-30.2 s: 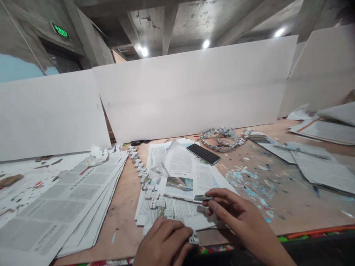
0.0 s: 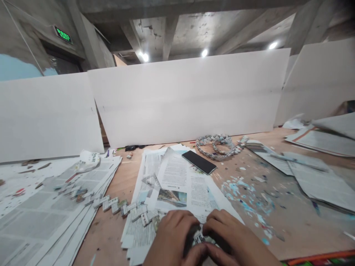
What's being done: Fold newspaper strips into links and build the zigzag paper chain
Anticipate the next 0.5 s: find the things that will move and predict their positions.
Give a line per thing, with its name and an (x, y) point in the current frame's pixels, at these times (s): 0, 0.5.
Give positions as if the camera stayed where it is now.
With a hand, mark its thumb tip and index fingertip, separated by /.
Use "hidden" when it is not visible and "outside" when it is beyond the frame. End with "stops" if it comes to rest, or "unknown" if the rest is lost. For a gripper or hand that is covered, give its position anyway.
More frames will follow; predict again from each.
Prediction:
left hand: (198, 247)/(200, 228) (181, 228)/(186, 219)
right hand: (208, 245)/(204, 242) (210, 212)/(203, 209)

